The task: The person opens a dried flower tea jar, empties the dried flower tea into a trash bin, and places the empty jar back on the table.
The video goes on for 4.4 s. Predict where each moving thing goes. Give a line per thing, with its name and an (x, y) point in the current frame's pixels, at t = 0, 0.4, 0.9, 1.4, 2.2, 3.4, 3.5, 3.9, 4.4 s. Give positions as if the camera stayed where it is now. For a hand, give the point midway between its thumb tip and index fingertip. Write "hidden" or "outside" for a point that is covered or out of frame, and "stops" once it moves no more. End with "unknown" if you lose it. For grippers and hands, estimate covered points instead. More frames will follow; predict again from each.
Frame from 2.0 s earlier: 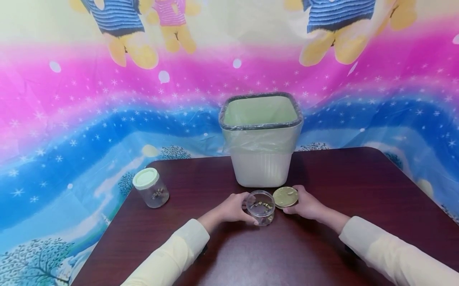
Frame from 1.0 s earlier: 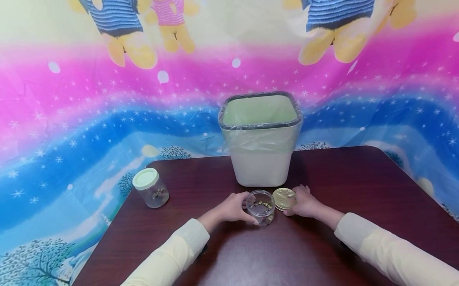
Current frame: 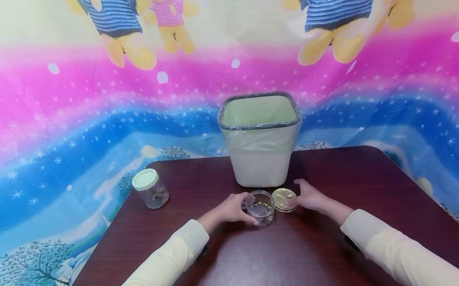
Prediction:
short clear plastic jar: (260, 208) (260, 208) (260, 208) (260, 208) (260, 208) (260, 209) (260, 209) (257, 208) (247, 201)
left hand: (259, 212) (259, 212) (259, 212) (259, 212) (259, 212) (259, 212) (259, 212) (257, 210) (246, 203)
right hand: (293, 192) (298, 169) (310, 139) (314, 109) (299, 103) (299, 107) stops

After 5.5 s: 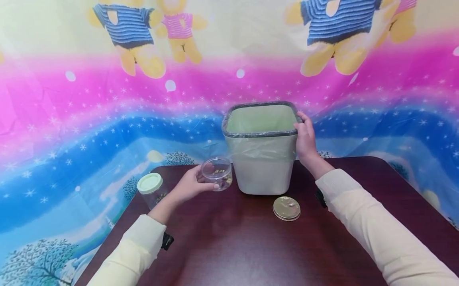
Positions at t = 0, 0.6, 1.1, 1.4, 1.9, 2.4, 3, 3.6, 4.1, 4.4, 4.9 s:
short clear plastic jar: (217, 174) (203, 149) (200, 131) (201, 122) (212, 109) (225, 105) (232, 105) (240, 108) (243, 110) stops
left hand: (219, 176) (205, 153) (200, 133) (202, 123) (214, 111) (223, 105) (229, 105) (236, 107) (240, 108) (241, 107) (244, 106)

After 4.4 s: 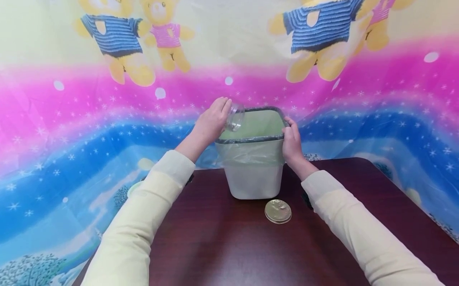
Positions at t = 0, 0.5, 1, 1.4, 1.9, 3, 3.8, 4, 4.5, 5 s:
short clear plastic jar: (233, 117) (235, 117) (236, 117) (236, 117) (237, 116) (235, 112) (236, 109) stops
left hand: (229, 113) (232, 111) (234, 112) (236, 113) (238, 112) (244, 113) (247, 112) (247, 114) stops

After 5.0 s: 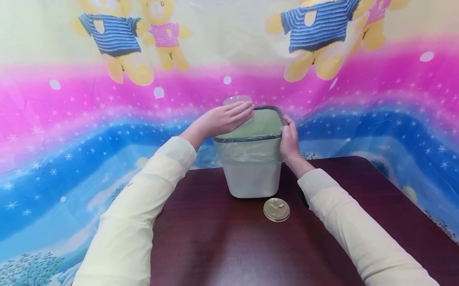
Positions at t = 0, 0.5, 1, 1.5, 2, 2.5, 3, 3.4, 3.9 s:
short clear plastic jar: (238, 109) (240, 109) (239, 109) (239, 111) (233, 109) (226, 108) (217, 113) (206, 119) (199, 130)
left hand: (248, 114) (249, 113) (246, 110) (240, 107) (231, 102) (222, 107) (213, 114) (207, 119) (201, 131)

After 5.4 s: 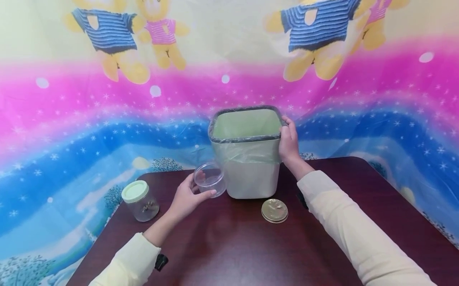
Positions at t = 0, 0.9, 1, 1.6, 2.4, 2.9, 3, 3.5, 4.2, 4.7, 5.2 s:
short clear plastic jar: (209, 180) (226, 206) (227, 209) (231, 213) (234, 212) stops
left hand: (211, 181) (227, 208) (229, 211) (232, 213) (234, 213) (234, 214) (234, 214) (235, 214) (232, 211) (223, 199) (201, 188)

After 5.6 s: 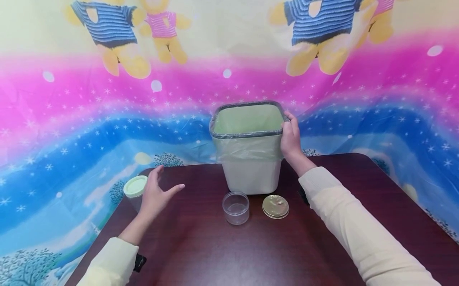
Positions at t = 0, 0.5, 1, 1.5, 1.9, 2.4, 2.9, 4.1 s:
clear jar with pale green lid: (138, 194) (138, 194) (138, 194) (143, 197) (142, 196) (142, 196) (142, 196) (159, 198)
left hand: (174, 175) (148, 171) (134, 180) (139, 188) (144, 187) unknown

